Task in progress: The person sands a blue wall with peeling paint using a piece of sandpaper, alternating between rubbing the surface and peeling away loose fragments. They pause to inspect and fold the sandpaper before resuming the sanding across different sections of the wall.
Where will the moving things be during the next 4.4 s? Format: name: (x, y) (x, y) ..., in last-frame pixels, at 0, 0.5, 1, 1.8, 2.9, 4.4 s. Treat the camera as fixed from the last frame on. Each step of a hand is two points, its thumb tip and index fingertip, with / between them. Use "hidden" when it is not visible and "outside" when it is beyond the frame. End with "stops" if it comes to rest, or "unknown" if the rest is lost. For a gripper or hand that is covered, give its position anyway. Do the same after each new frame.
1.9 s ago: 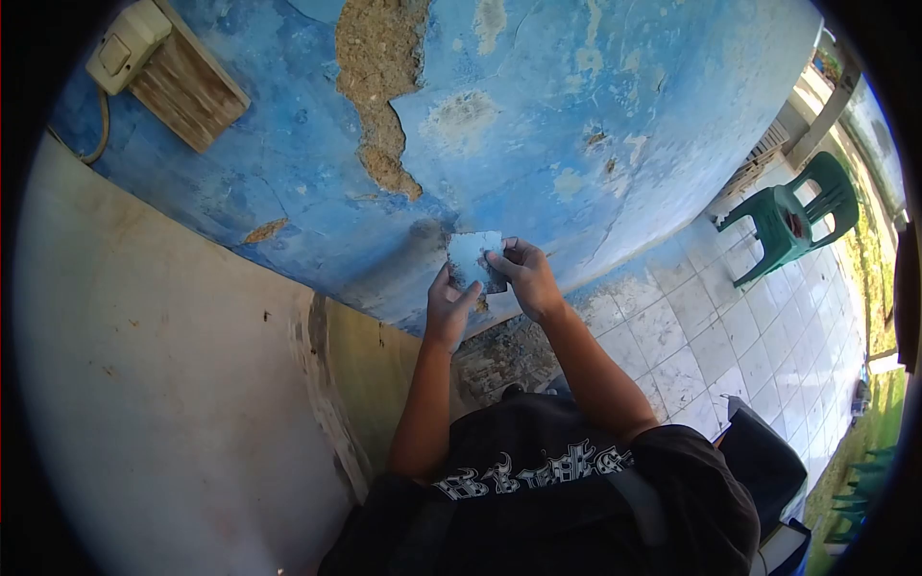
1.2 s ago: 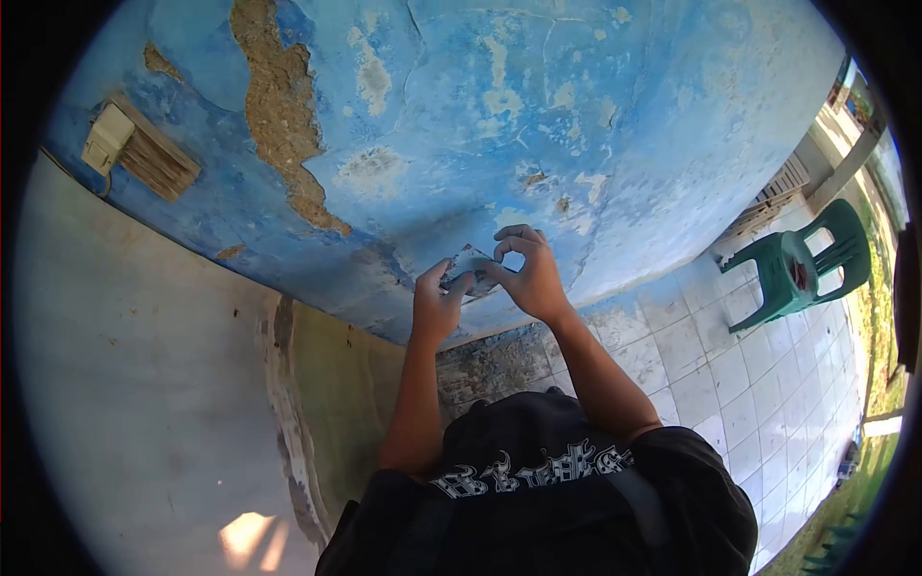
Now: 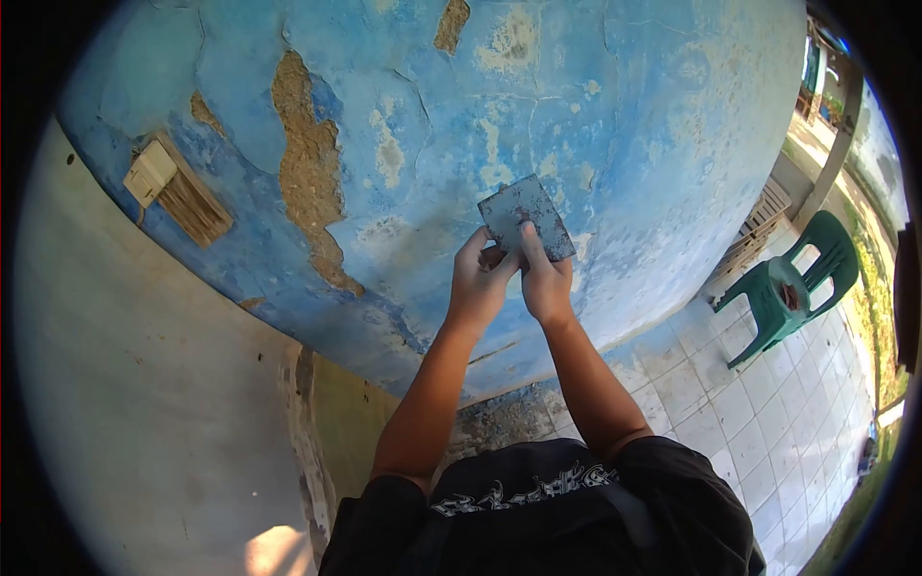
light blue sandpaper piece: (524, 219) (508, 73) (514, 5) (537, 5) outside outside
left hand: (523, 245)/(517, 231) (439, 117)/(444, 76) (472, 35)/outside (518, 12)/outside (535, 11)/outside outside
right hand: (523, 228)/(512, 217) (506, 90)/(495, 44) (525, 14)/outside (536, 4)/outside outside outside

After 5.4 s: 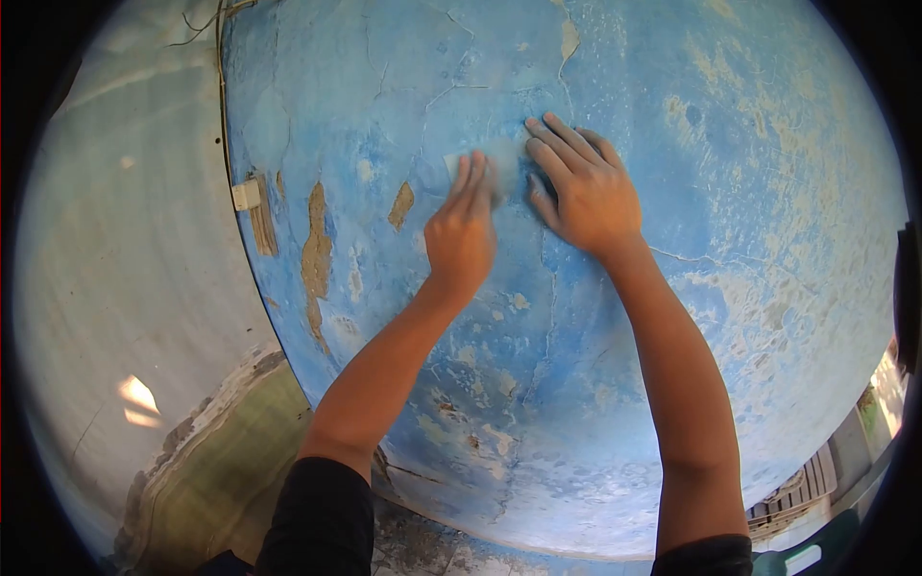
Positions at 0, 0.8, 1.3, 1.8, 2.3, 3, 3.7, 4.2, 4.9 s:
light blue sandpaper piece: (481, 173) (477, 168) (469, 155) (462, 123) (469, 136) (459, 128) (468, 168) (453, 130) (475, 171)
left hand: (474, 195)/(486, 167) (460, 176)/(481, 152) (462, 172)/(478, 141) (452, 152)/(465, 113) (463, 165)/(476, 130) (455, 159)/(473, 127) (459, 186)/(470, 156) (445, 166)/(468, 134) (457, 188)/(475, 157)
right hand: (539, 178)/(536, 146) (532, 177)/(532, 146) (541, 180)/(539, 155) (526, 156)/(520, 127) (531, 161)/(529, 133) (527, 155)/(525, 113) (527, 160)/(534, 119) (520, 163)/(532, 137) (526, 162)/(536, 141)

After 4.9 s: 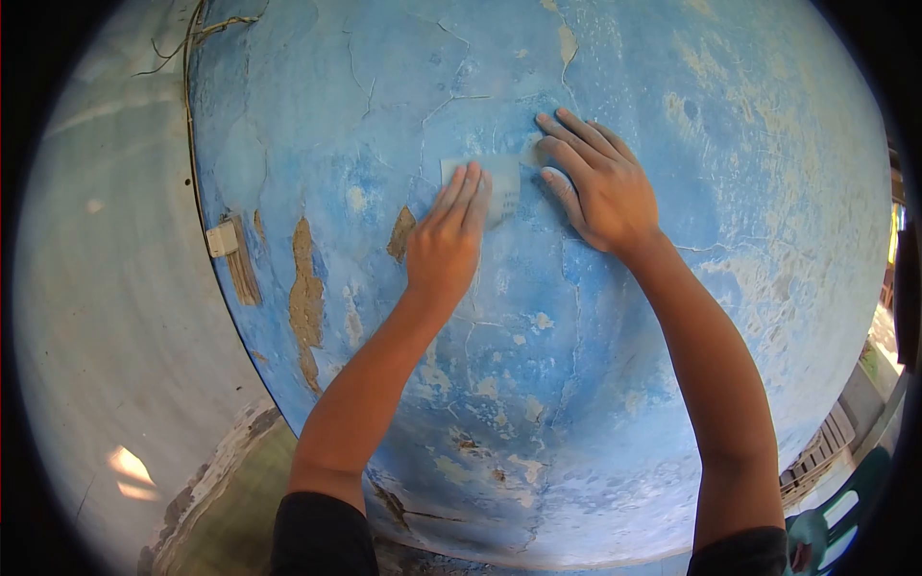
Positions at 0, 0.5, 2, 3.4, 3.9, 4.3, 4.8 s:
light blue sandpaper piece: (483, 187) (472, 160) (479, 175) (504, 221) (483, 172) (499, 189) (485, 167)
left hand: (463, 208)/(483, 171) (461, 188)/(471, 154) (492, 201)/(488, 168) (488, 232)/(500, 205) (467, 187)/(479, 160) (467, 210)/(489, 184) (473, 185)/(485, 159)
right hand: (543, 170)/(548, 148) (559, 169)/(549, 145) (519, 161)/(513, 109) (519, 192)/(513, 137) (523, 195)/(523, 149) (523, 204)/(523, 146) (523, 217)/(525, 145)

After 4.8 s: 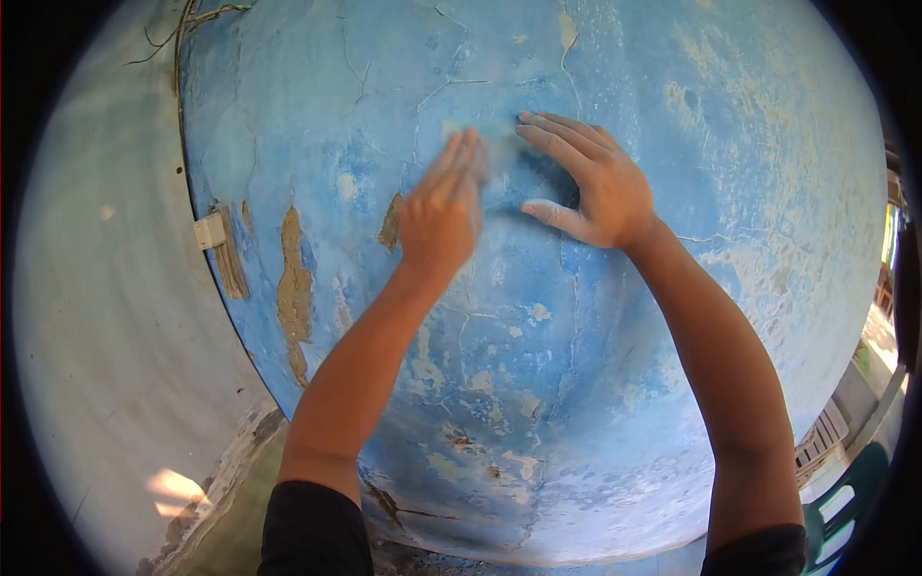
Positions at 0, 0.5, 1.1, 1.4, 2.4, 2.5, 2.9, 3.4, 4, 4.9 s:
light blue sandpaper piece: (481, 153) (459, 147) (469, 165) (467, 174) (482, 134) (469, 164) (474, 167) (471, 148) (467, 153) (478, 149)
left hand: (469, 172)/(482, 145) (473, 181)/(466, 148) (455, 205)/(464, 183) (454, 208)/(460, 180) (466, 263)/(470, 219) (466, 264)/(469, 220) (462, 266)/(469, 222) (462, 267)/(467, 226) (461, 278)/(468, 238) (462, 279)/(469, 240)
right hand: (521, 203)/(525, 129) (483, 211)/(432, 161) (475, 203)/(433, 160) (478, 182)/(438, 154) (502, 139)/(468, 103) (489, 178)/(454, 144) (493, 174)/(455, 139) (489, 150)/(457, 115) (494, 152)/(466, 113) (494, 153)/(468, 113)

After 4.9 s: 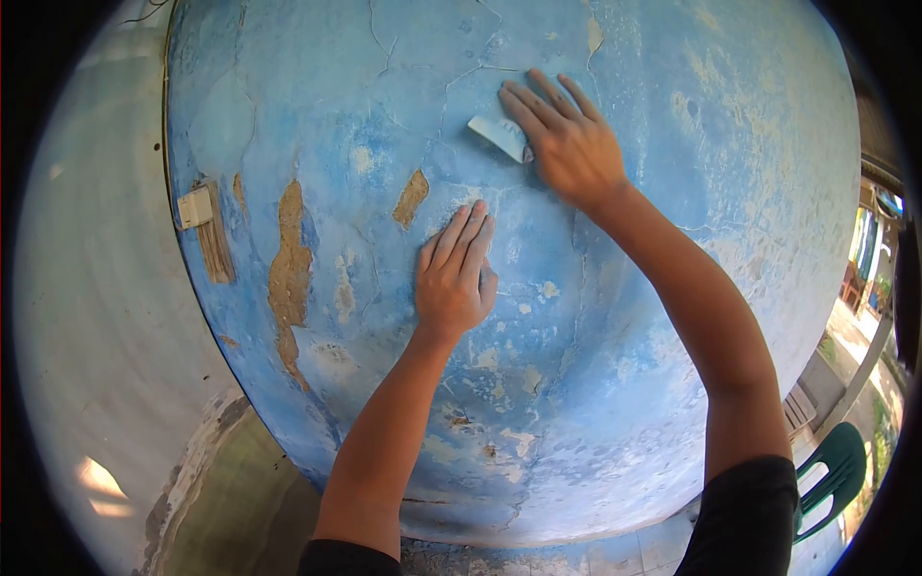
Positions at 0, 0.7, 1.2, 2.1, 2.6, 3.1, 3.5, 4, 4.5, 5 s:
light blue sandpaper piece: (507, 132) (501, 142) (489, 150) (500, 140) (500, 109) (482, 156) (496, 132) (485, 163) (506, 91) (470, 150)
left hand: (478, 257)/(489, 219) (476, 258)/(486, 223) (481, 288)/(484, 246) (482, 263)/(491, 214) (480, 264)/(491, 215) (471, 267)/(482, 223) (462, 269)/(475, 228) (461, 271)/(474, 230) stops
right hand: (522, 139)/(501, 98) (513, 165)/(495, 129) (498, 172)/(477, 134) (507, 164)/(478, 135) (504, 136)/(481, 97) (497, 183)/(465, 147) (501, 163)/(475, 128) (496, 190)/(465, 160) (509, 123)/(487, 88) (492, 164)/(465, 129)

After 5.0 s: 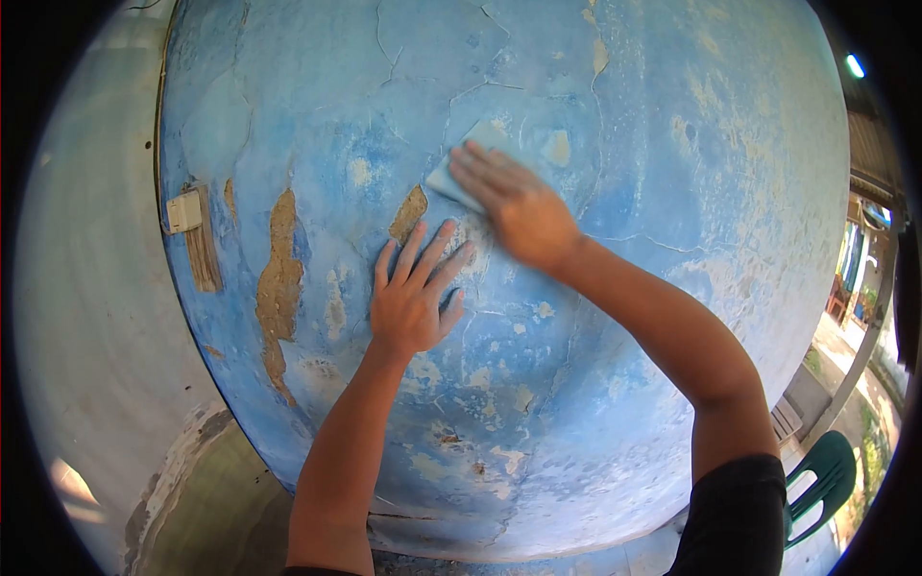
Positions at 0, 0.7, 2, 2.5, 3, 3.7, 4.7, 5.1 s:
light blue sandpaper piece: (471, 167) (510, 142) (504, 173) (501, 173) (497, 173) (501, 163) (492, 119) (487, 163)
left hand: (454, 289)/(464, 248) (453, 290)/(466, 247) (452, 292)/(462, 247) (476, 279)/(484, 239) (474, 283)/(481, 244) (483, 289)/(483, 244) (477, 290)/(482, 248) (476, 287)/(483, 245)
right hand: (492, 182)/(468, 146) (511, 179)/(487, 139) (510, 206)/(491, 163) (501, 206)/(487, 160) (497, 205)/(487, 161) (500, 193)/(495, 148) (485, 151)/(486, 110) (507, 190)/(487, 151)

